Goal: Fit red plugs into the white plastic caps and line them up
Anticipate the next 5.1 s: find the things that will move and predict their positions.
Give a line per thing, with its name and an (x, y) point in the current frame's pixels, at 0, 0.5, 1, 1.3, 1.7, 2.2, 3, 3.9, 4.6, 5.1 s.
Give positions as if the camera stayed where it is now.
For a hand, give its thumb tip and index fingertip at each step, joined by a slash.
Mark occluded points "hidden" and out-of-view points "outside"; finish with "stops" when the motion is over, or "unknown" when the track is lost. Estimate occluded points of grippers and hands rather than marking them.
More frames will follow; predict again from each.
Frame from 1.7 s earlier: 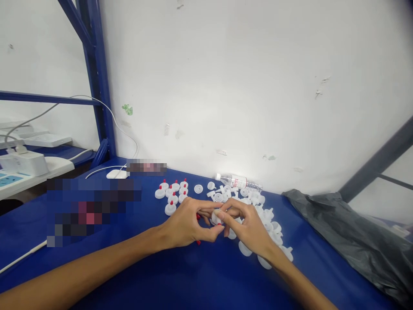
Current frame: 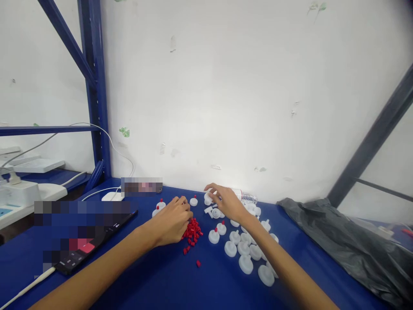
white plastic cap: hidden (221, 199) (210, 205) (208, 207) (208, 206) (207, 212) (221, 202) hidden hidden hidden
white plastic cap: hidden hidden hidden hidden hidden hidden hidden (216, 214) (211, 211) (207, 215)
small red plug: hidden hidden hidden (198, 207) (201, 206) (200, 210) (220, 197) hidden hidden hidden
left hand: (188, 222)/(187, 226) (190, 224)/(188, 225) (193, 213)/(195, 214) (200, 207)/(201, 208) (202, 205)/(202, 204) (202, 212)/(211, 204) (200, 210)/(203, 204) (196, 223)/(196, 228) (197, 212)/(200, 212) (196, 213)/(201, 214)
right hand: (210, 195)/(204, 194) (217, 201)/(218, 198) (210, 210)/(205, 202) (207, 210)/(205, 202) (207, 208)/(207, 203) (207, 217)/(204, 203) (217, 206)/(217, 200) (218, 211)/(215, 208) (216, 208)/(208, 209) (211, 213)/(203, 215)

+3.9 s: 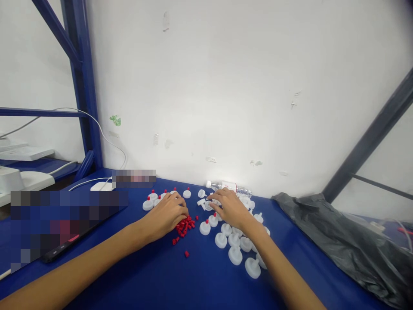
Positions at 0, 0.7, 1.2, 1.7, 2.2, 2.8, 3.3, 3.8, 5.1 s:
white plastic cap: (208, 206) (202, 202) (197, 206) (198, 200) (198, 203) (198, 206) (202, 204) (196, 209) (196, 209)
small red plug: hidden hidden hidden (188, 199) hidden hidden (197, 200) stops
left hand: (187, 214)/(187, 219) (188, 203)/(191, 203) (187, 204)/(192, 205) (191, 201)/(195, 196) (190, 202)/(188, 210) (190, 206)/(191, 210) (187, 207)/(190, 208) (185, 212)/(187, 217) (185, 211)/(190, 212)
right hand: (211, 203)/(207, 200) (207, 200)/(199, 200) (202, 204)/(193, 205) (195, 208)/(193, 193) (196, 209)/(194, 199) (197, 211)/(193, 200) (200, 206)/(199, 201) (207, 201)/(202, 199) (204, 210)/(205, 202)

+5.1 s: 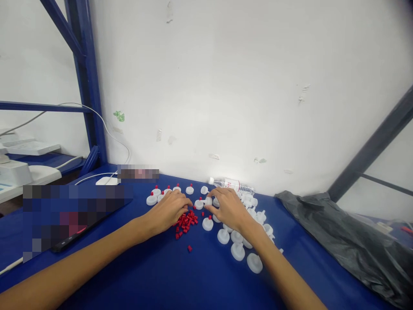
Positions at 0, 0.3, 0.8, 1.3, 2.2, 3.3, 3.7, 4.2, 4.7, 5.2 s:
white plastic cap: (208, 201) (203, 205) (202, 199) (198, 201) (210, 195) (208, 207) stops
white plastic cap: hidden hidden hidden hidden hidden (219, 194) (216, 193) (206, 200) (199, 202) (214, 190)
small red plug: hidden (194, 193) (195, 197) (193, 197) (209, 189) (209, 201) stops
small red plug: hidden hidden hidden hidden hidden hidden hidden (198, 199) (206, 191) (214, 184)
left hand: (187, 206)/(192, 208) (193, 196)/(197, 195) (197, 197)/(194, 193) (194, 198)/(205, 192) (197, 199)/(195, 198) (186, 210)/(186, 218) (190, 206)/(191, 208) (196, 200)/(201, 201) (201, 208)/(207, 195) (200, 211)/(203, 203)
right hand: (207, 206)/(208, 198) (198, 210)/(204, 203) (198, 205)/(206, 201) (197, 204)/(199, 197) (206, 192)/(207, 192) (220, 199)/(218, 200) (217, 192)/(215, 190) (202, 202)/(200, 199) (200, 203)/(195, 204) (214, 189)/(214, 188)

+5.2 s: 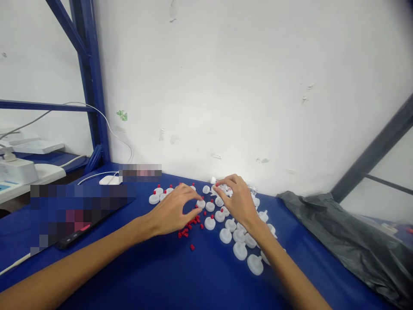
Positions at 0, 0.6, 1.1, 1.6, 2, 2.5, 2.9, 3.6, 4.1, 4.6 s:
white plastic cap: (217, 189) (214, 198) stops
white plastic cap: hidden hidden hidden (219, 190) (216, 191) (214, 189) (206, 194) (201, 198) (203, 202) (224, 193)
small red plug: hidden hidden hidden (204, 246) (210, 254) (197, 195) (197, 191) hidden hidden (225, 186)
left hand: (203, 210)/(205, 202) (202, 230)/(204, 231) (203, 232)/(206, 232) (204, 231)/(206, 230) (212, 262)/(215, 257) (199, 199)/(205, 197) (198, 192)/(199, 192) (197, 198)/(209, 194) (205, 203)/(210, 201) (193, 206)/(199, 209)
right hand: (217, 188)/(217, 187) (218, 196)/(215, 196) (222, 201)/(220, 197) (216, 192)/(214, 187) (214, 194)/(211, 190) (215, 191)/(210, 184) (207, 199)/(200, 188) (203, 200)/(198, 191) (201, 206)/(196, 198) (226, 190)/(225, 191)

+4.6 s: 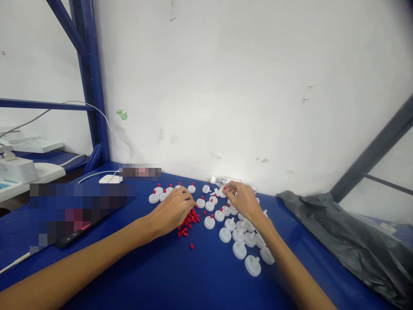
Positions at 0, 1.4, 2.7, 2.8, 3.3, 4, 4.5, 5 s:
white plastic cap: hidden (227, 188) (208, 201) (209, 203) (222, 181) hidden hidden hidden
white plastic cap: hidden hidden hidden hidden hidden hidden (221, 198) (207, 197)
small red plug: hidden (192, 200) hidden hidden (219, 176) hidden hidden hidden
left hand: (192, 205)/(198, 208) (190, 203)/(192, 205) (212, 212)/(217, 197) (212, 214)/(216, 197) (195, 205)/(201, 205) (180, 212)/(198, 208) (187, 209)/(193, 211) (193, 200)/(197, 196)
right hand: (225, 190)/(224, 191) (224, 188)/(225, 183) (213, 201)/(202, 195) (213, 202)/(203, 197) (225, 181)/(222, 173) (222, 191)/(217, 187) (218, 199)/(216, 193) (208, 198)/(204, 192)

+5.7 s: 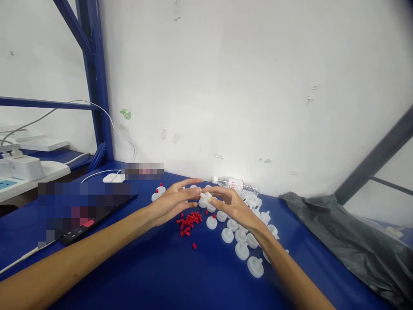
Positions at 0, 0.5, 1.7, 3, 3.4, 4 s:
white plastic cap: (205, 199) (202, 205) (222, 194) hidden hidden hidden
left hand: (202, 189)/(204, 181) (202, 201)/(212, 201) (189, 196)/(194, 213) (200, 213)/(207, 215) (203, 219)/(209, 214) (205, 222)/(205, 222)
right hand: (209, 199)/(200, 189) (204, 213)/(198, 197) (225, 193)/(222, 193) (218, 182)/(214, 188) (204, 193)/(198, 196) (211, 188)/(205, 189)

